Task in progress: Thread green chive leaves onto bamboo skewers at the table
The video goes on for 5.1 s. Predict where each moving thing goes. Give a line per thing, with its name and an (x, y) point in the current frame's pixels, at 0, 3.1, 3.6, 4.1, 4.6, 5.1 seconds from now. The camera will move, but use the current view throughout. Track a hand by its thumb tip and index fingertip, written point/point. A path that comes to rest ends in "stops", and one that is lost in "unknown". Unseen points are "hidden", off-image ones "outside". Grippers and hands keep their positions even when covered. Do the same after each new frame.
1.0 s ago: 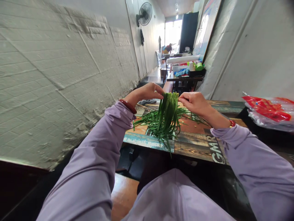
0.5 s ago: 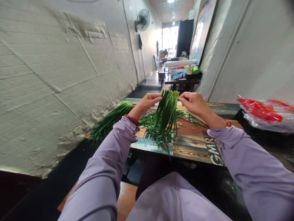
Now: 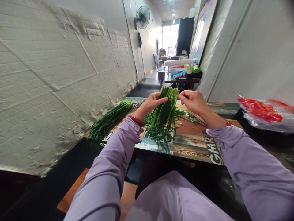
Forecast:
green chives threaded on a bamboo skewer: (166, 112) (149, 75) (148, 127) (157, 125) (162, 123) (161, 123)
left hand: (170, 100)/(171, 99) (159, 123)/(158, 115) (151, 130)/(151, 126) (155, 130)/(155, 128) (144, 130)/(146, 126) (137, 140)/(137, 136)
right hand: (179, 97)/(179, 102) (169, 59)/(166, 63) (172, 120)/(171, 122) (180, 116)/(180, 119) (183, 115)/(182, 116) (182, 114)/(181, 116)

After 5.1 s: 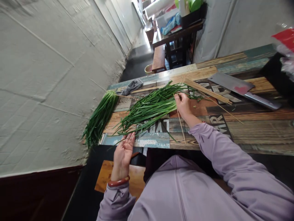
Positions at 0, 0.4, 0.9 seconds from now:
green chives threaded on a bamboo skewer: (151, 113) (152, 113) (145, 115)
left hand: (127, 140)/(126, 137) (110, 134)/(108, 130) (164, 95)/(167, 95)

